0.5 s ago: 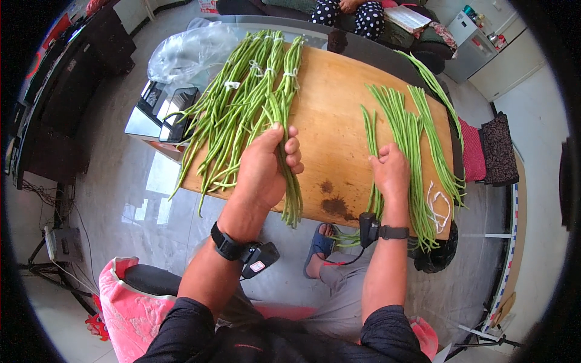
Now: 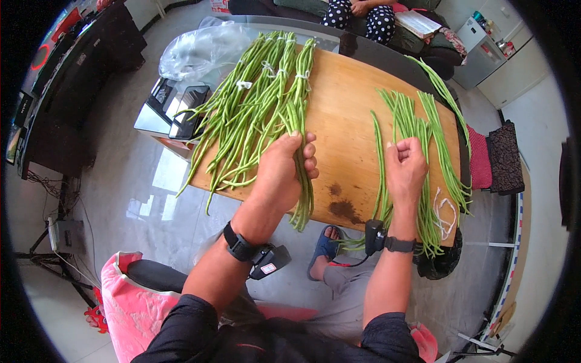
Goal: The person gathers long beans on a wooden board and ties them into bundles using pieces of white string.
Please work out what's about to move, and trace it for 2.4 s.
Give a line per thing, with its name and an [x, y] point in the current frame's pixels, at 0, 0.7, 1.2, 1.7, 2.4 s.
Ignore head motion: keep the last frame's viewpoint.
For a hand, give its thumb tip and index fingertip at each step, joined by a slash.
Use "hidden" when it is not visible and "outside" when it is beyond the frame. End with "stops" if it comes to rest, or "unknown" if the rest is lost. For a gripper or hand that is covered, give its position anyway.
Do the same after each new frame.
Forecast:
single long bean: [392, 175] [309, 175] [304, 174] hidden hidden
single long bean: [380, 165] [380, 165] [380, 165] [382, 164] [376, 147]
right hand: [390, 145]/[397, 152] [307, 178]/[320, 179] [307, 187]/[321, 186] [379, 161]/[390, 165] [375, 140]/[384, 147]

